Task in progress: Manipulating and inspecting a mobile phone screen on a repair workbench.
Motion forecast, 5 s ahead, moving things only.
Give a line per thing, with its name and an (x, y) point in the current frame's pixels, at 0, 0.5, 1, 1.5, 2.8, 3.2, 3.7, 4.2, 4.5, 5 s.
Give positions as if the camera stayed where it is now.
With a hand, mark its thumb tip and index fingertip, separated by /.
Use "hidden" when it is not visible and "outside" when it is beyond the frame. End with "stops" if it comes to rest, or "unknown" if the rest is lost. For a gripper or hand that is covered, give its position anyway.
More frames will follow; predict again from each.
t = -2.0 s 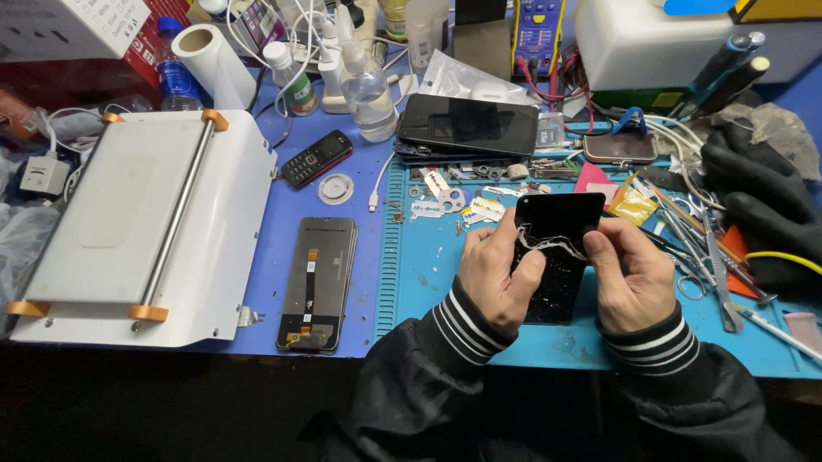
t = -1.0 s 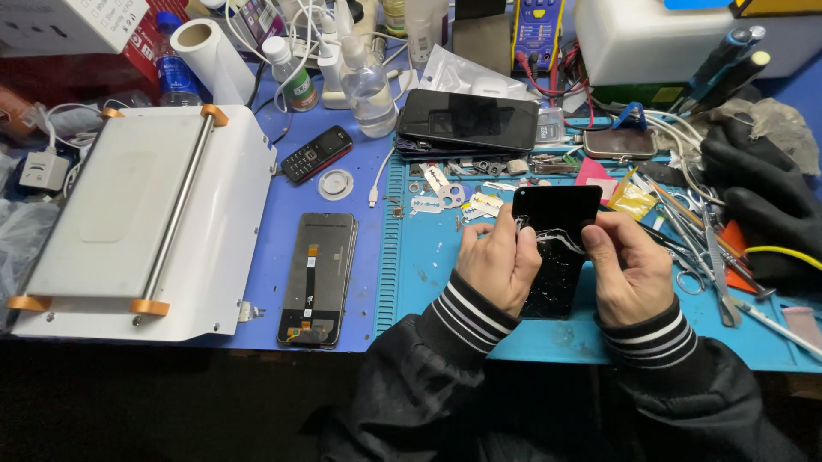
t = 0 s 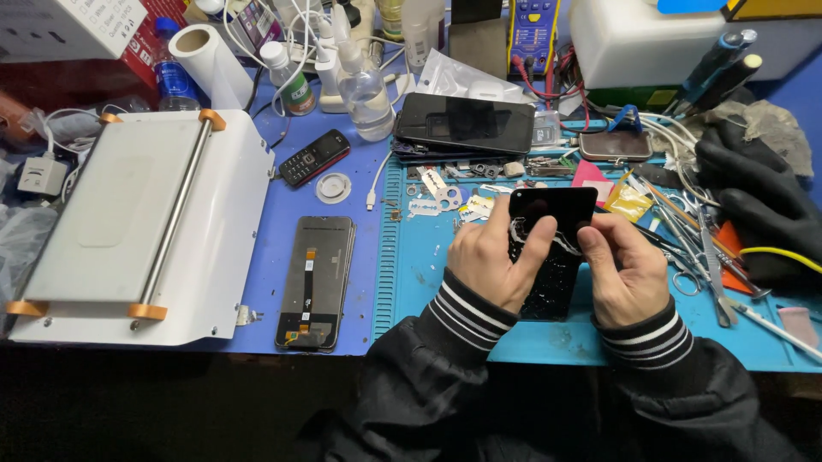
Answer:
left hand: (541, 224)/(523, 216) (515, 232)/(523, 208) (506, 232)/(515, 232) (514, 230)/(511, 239) (502, 231)/(525, 216) (513, 225)/(517, 245) (517, 218)/(513, 249) (518, 218)/(521, 238) (510, 235)/(517, 240) (507, 223)/(508, 264)

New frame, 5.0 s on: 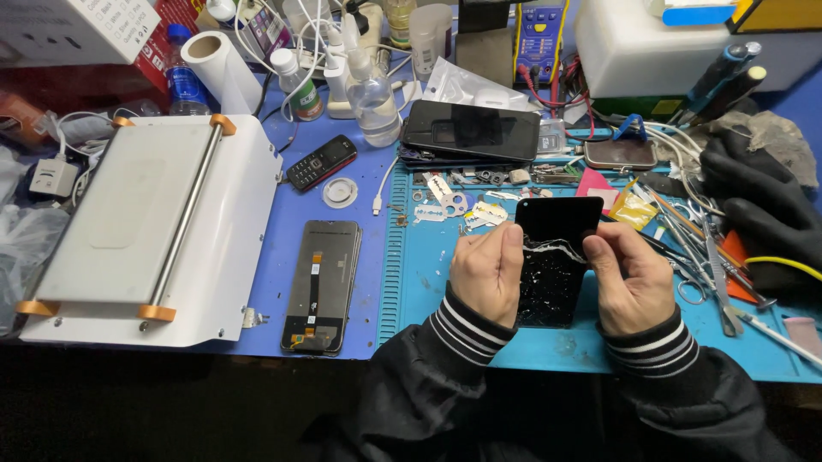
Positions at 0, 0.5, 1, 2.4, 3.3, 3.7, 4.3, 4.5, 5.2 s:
left hand: (514, 229)/(515, 270) (514, 219)/(528, 249) (519, 219)/(542, 229) (524, 225)/(533, 241) (525, 239)/(528, 261) (513, 223)/(525, 257) (505, 249)/(538, 234) (504, 228)/(525, 257) (515, 220)/(534, 244)

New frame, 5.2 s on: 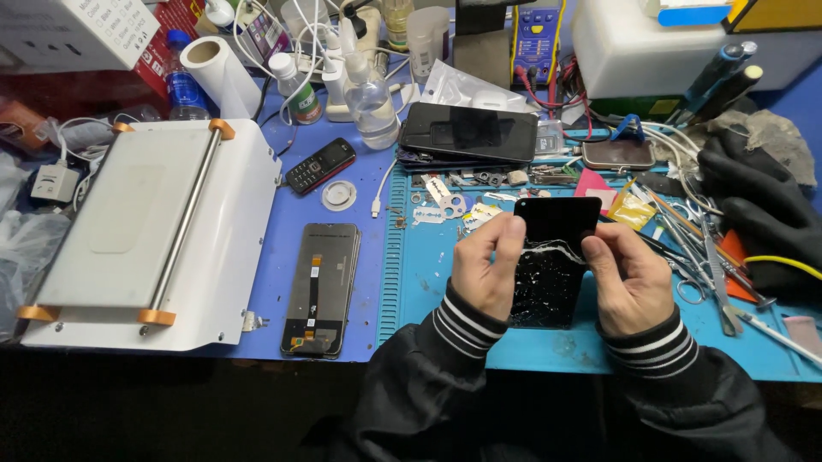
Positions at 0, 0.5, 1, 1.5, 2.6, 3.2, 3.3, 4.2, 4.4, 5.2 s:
left hand: (511, 221)/(530, 245) (529, 236)/(550, 236) (530, 233)/(539, 252) (516, 238)/(540, 234) (525, 232)/(532, 267) (530, 250)/(544, 262) (529, 243)/(542, 262) (528, 231)/(524, 242) (535, 242)/(519, 245) (536, 250)/(518, 258)
right hand: (590, 236)/(579, 237) (589, 238)/(578, 239) (588, 236)/(577, 239) (588, 236)/(577, 238) (550, 242)/(562, 214) (551, 232)/(562, 222) (552, 242)/(558, 213) (553, 245)/(543, 212) (564, 243)/(549, 214) (557, 235)/(554, 229)

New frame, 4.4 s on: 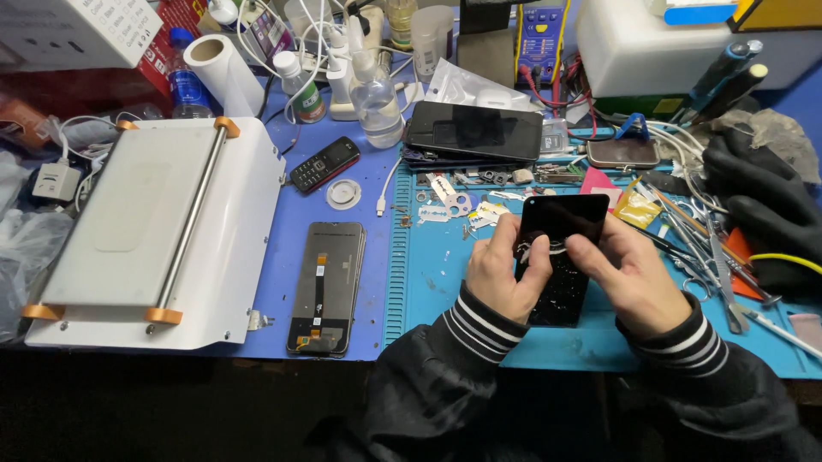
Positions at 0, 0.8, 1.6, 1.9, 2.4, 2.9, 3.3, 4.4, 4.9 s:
right hand: (573, 243)/(557, 214) (565, 235)/(563, 229) (571, 255)/(567, 223) (562, 233)/(560, 212) (561, 231)/(561, 231) (568, 234)/(564, 220) (571, 250)/(565, 217) (584, 257)/(577, 237) (574, 258)/(571, 218)

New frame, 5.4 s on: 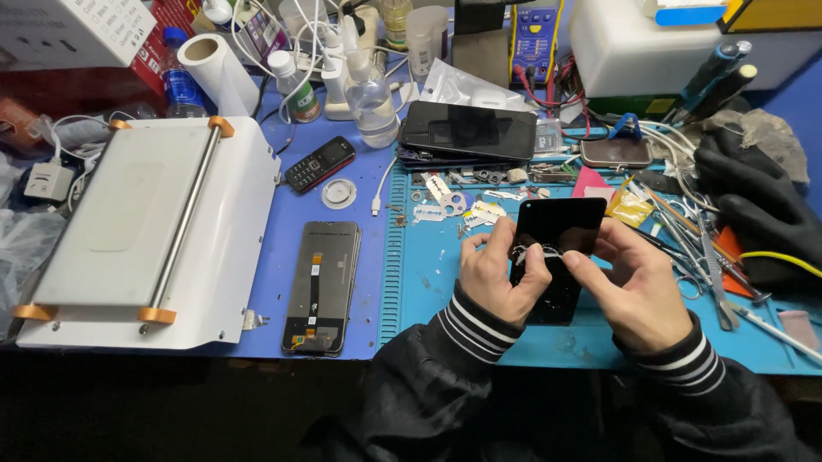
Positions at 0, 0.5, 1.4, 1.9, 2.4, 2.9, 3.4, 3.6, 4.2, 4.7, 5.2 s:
right hand: (569, 257)/(567, 228) (568, 258)/(567, 235) (570, 255)/(572, 236) (574, 256)/(573, 247) (580, 257)/(583, 241) (568, 255)/(568, 241) (581, 254)/(588, 253) (582, 269)/(581, 248) (595, 260)/(584, 245) (587, 268)/(582, 252) (592, 272)/(592, 260)

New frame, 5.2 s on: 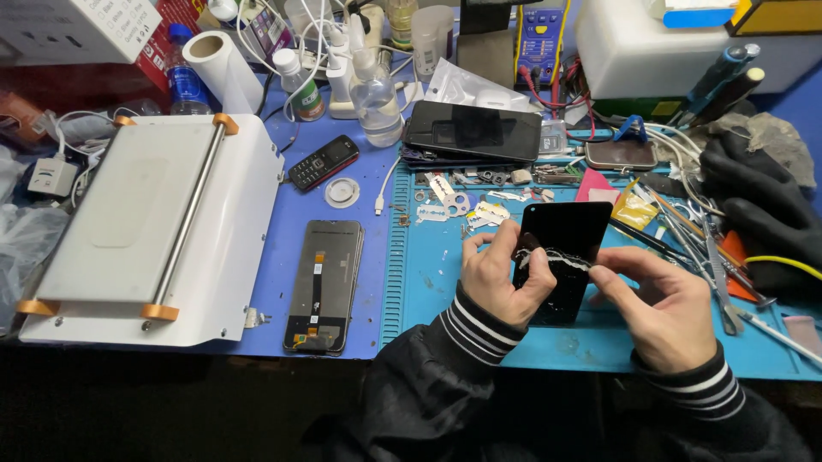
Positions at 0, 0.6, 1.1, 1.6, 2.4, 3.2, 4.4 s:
right hand: (595, 273)/(595, 261) (588, 270)/(584, 253) (594, 280)/(591, 273) (576, 284)/(579, 260) (595, 276)/(586, 260) (592, 270)/(592, 266) (579, 278)/(580, 262)

